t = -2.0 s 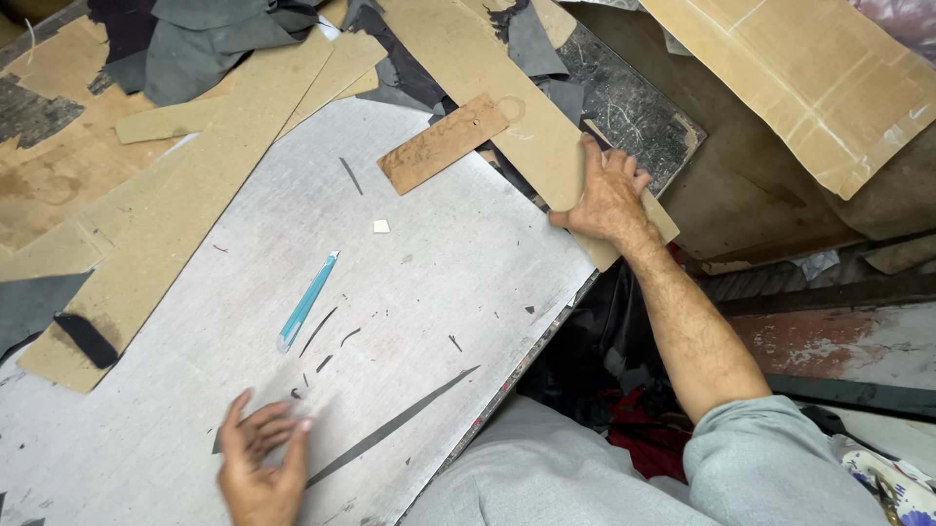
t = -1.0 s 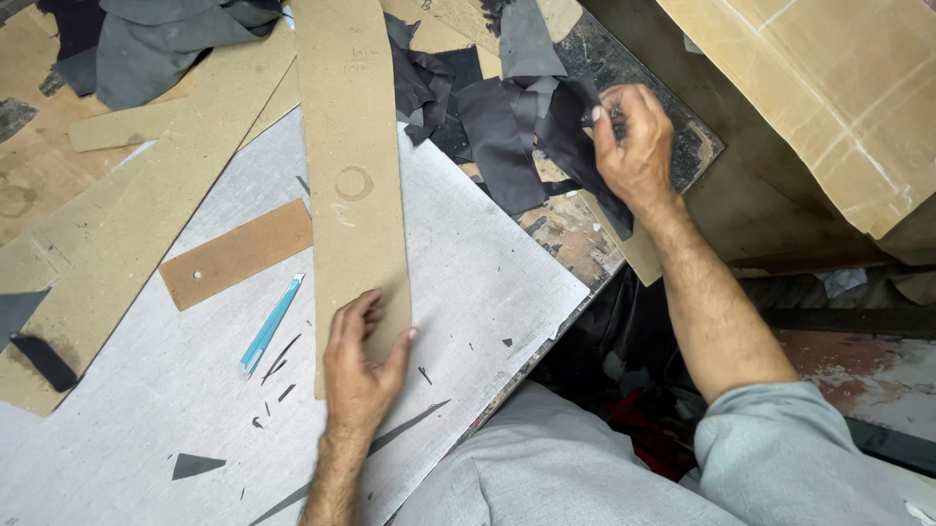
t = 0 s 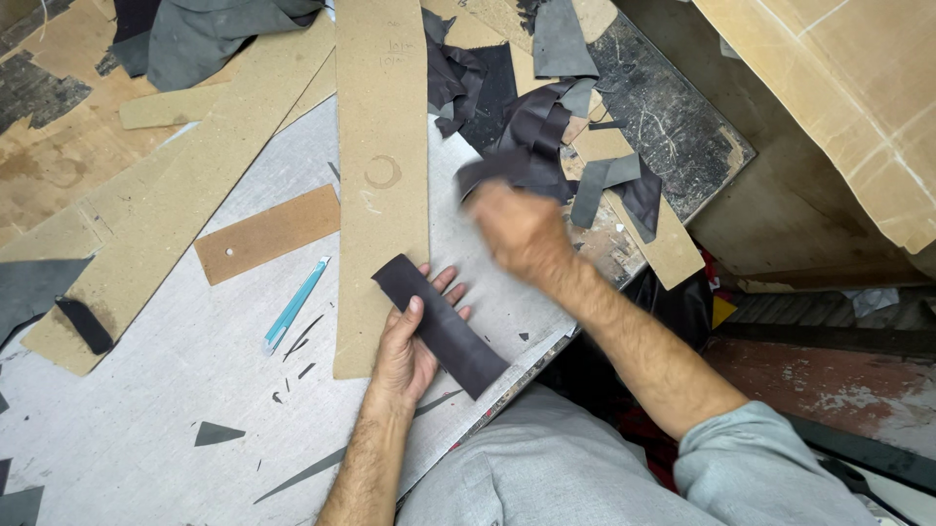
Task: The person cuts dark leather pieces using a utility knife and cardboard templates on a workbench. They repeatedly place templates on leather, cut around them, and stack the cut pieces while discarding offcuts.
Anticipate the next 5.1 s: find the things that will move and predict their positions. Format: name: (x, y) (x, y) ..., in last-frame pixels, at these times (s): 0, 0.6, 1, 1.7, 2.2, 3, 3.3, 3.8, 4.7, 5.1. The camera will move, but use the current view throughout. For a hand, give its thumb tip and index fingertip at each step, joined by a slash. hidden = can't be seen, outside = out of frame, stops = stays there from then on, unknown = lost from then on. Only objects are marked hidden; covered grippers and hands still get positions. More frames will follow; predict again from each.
bunch of cut leather strips: (440, 326) (437, 332) (444, 322) (439, 340) (468, 346) (485, 359) (503, 381) outside outside outside
ragged triangular leather piece: (562, 41) (562, 41) (562, 41) (562, 41) (562, 41) (562, 41) (562, 41) (562, 41) (656, 73) (657, 120)
left hand: (421, 297)/(430, 273) (425, 320)/(436, 285) (442, 314)/(444, 296) (433, 322)/(437, 305) (446, 333)/(451, 316) (457, 340)/(459, 322) (423, 352)/(450, 322) outside (303, 503)/(279, 502) (476, 409)/(460, 373)
right hand: (486, 219)/(480, 216) (603, 152)/(601, 139) (497, 247)/(505, 233) (481, 313)/(476, 294) (528, 234)/(513, 209) (684, 220)/(673, 219) (484, 331)/(472, 301) (531, 332)/(530, 309) (661, 109)/(676, 81) (696, 114)/(681, 112)

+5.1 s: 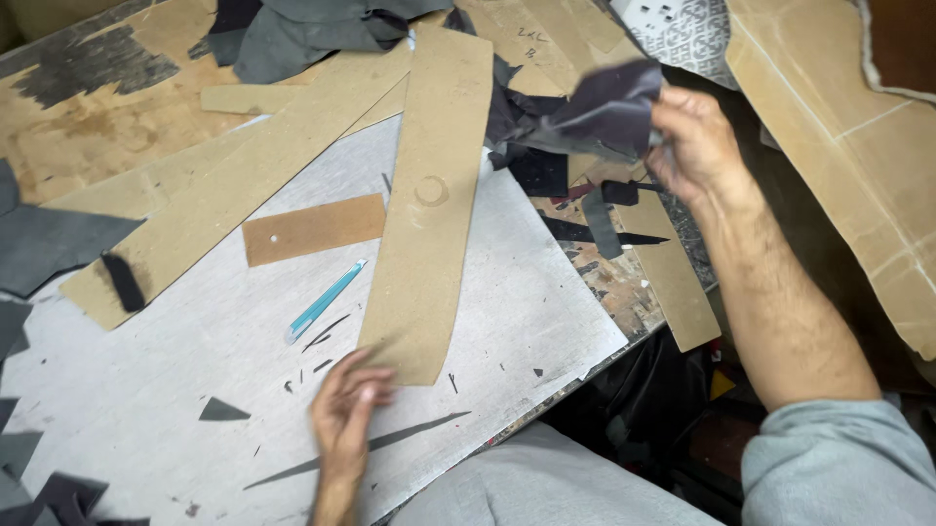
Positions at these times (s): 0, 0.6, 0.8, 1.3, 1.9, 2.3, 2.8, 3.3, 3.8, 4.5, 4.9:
long cardboard template with ring stain: (430, 197) (430, 197) (430, 197) (430, 197) (485, 181) (545, 315) stops
small brown rectangular template: (313, 229) (313, 229) (313, 229) (313, 229) (313, 229) (398, 221) (441, 220) (302, 493) (307, 487) (297, 496) (309, 454)
blue utility knife: (326, 300) (326, 300) (326, 300) (326, 300) (326, 300) (326, 300) (326, 300) (326, 300) (326, 300) (365, 325) (342, 245)
ragged triangular leather piece: (603, 114) (378, 376) (332, 411) (333, 395) (297, 441) (304, 440) (291, 475) (253, 458) stops
left hand: (377, 389)/(373, 352) (334, 402)/(350, 388) (286, 430)/(305, 413) (275, 389)/(277, 386) (339, 466)/(263, 456) (450, 471)/(394, 384) (352, 503)/(316, 470) (319, 508)/(295, 486) (312, 517)/(301, 501) (388, 467)/(374, 434) (408, 425)/(391, 401)
right hand: (640, 111)/(625, 108) (456, 329)/(454, 307) (440, 348)/(443, 316) (440, 306)/(448, 310) (456, 346)/(453, 289) (462, 223)/(455, 186) (449, 215)/(448, 198) (401, 397)/(404, 367) (441, 416)/(437, 409) (406, 274)/(404, 282) (399, 239)/(382, 212)

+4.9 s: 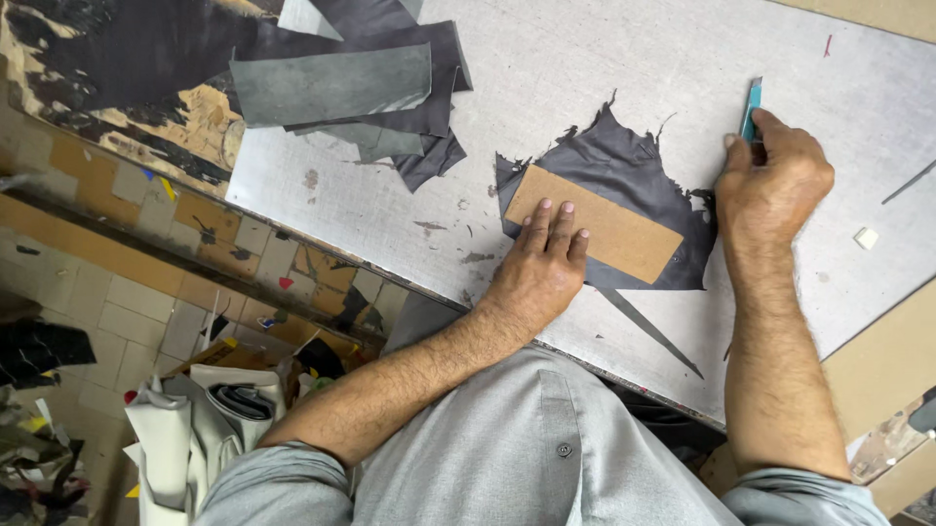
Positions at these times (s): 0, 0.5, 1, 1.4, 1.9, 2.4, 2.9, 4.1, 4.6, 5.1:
small brown rectangular template: (594, 224) (625, 235) (633, 243) (638, 246) (654, 246) (657, 248) (652, 239) (651, 351) stops
blue utility knife: (752, 114) (631, 166) (664, 79) (709, 240) (768, 274) (755, 371) (702, 302) outside stops
ragged triangular leather piece: (617, 172) (617, 172) (617, 172) (617, 172) (617, 172) (617, 172) (617, 172) (617, 172) (602, 198) (768, 234)
cut dark leather rectangle: hidden hidden hidden hidden hidden hidden hidden (654, 228) (422, 50) hidden
left hand: (568, 255)/(578, 230) (608, 269)/(609, 244) (615, 279)/(618, 256) (589, 282)/(593, 267) (589, 239)/(643, 240) (611, 214)/(653, 223) (615, 207)/(640, 205) (589, 268)/(617, 207) outside unknown
right hand: (739, 149)/(770, 118) (651, 173)/(630, 164) (605, 180)/(585, 175) (611, 219)/(607, 211) (707, 282)/(720, 275) (680, 356)/(678, 331) (558, 244)/(546, 230) (603, 255)/(626, 224) (659, 222)/(666, 205) (781, 290)/(781, 272)

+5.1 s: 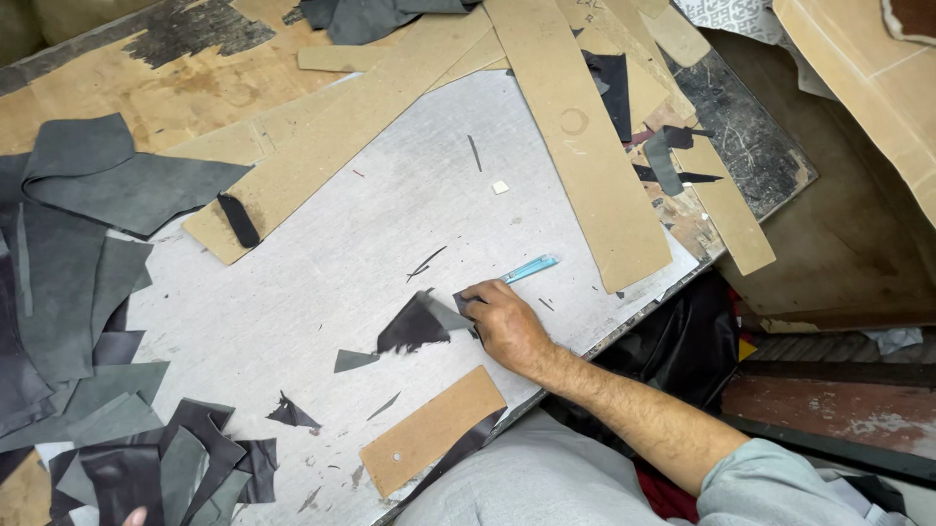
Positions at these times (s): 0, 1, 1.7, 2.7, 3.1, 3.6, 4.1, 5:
long cardboard template with ring stain: (576, 129) (565, 145) (694, 247) stops
notched dark leather scrap: hidden hidden (563, 112) (394, 317) (398, 302) (299, 259) (242, 184) (200, 119)
right hand: (473, 313)/(461, 310) (593, 209)/(624, 174) (685, 201)/(709, 168) (434, 278)/(436, 250) (406, 265)/(413, 254) (422, 260)/(432, 246) (437, 260)/(450, 244) (461, 276)/(476, 263)

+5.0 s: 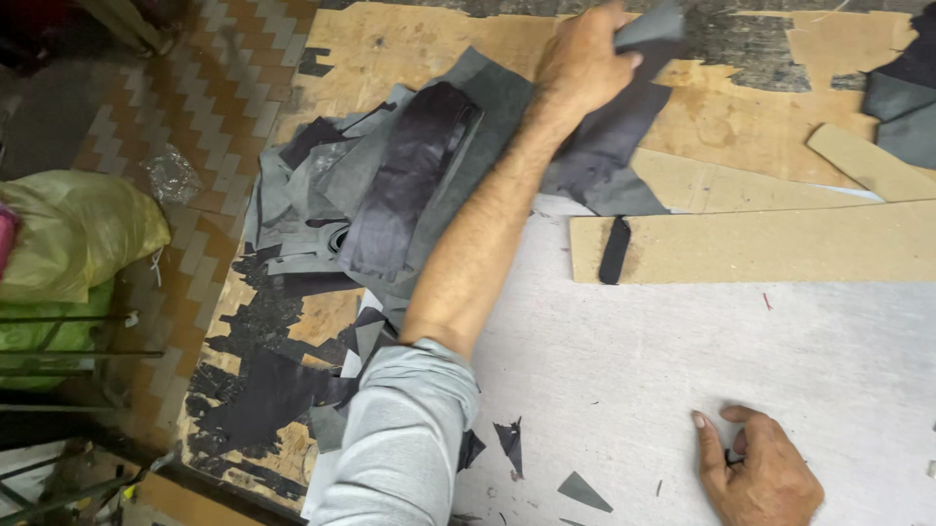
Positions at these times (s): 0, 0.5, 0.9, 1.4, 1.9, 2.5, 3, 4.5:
small brown rectangular template: outside outside outside outside outside outside outside (690, 447)
long ragged leather piece: outside outside outside outside outside (774, 463) (684, 412) (712, 409)
left hand: (636, 55)/(620, 24) (520, 77)/(483, 46) (462, 221)/(440, 184) (625, 421)/(614, 384) (589, 408)/(580, 375) (653, 426)/(632, 379) (560, 407)/(544, 375) (573, 426)/(575, 398)
right hand: (702, 420)/(732, 425) (709, 423)/(745, 421) (702, 404)/(732, 402) outside outside (679, 507)/(680, 445) (790, 391)/(839, 357) (742, 512)/(747, 466)

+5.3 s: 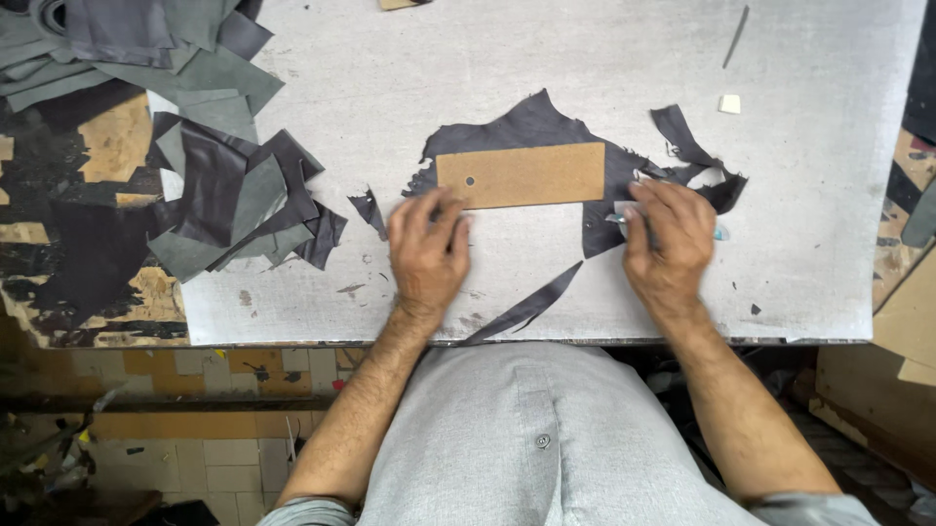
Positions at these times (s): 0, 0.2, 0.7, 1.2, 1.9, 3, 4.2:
small brown rectangular template: (521, 175) (528, 178) (545, 185) (562, 194) (529, 195) (516, 186) (532, 205)
blue utility knife: (673, 224) (649, 226) (530, 165) (471, 40) (773, 190) (729, 174) (707, 203)
long ragged leather piece: (526, 129) (526, 129) (526, 129) (526, 129) (526, 129) (642, 186) (641, 200)
left hand: (483, 222)/(470, 199) (559, 269)/(529, 200) (589, 291)/(562, 213) (600, 300)/(571, 220) (570, 257)/(545, 204) (539, 216)/(538, 161) outside
right hand: (624, 206)/(628, 189) (676, 235)/(670, 221) (557, 169)/(543, 166) (483, 138)/(450, 141) (722, 156)/(715, 154) (670, 192)/(721, 164) (679, 202)/(707, 202)

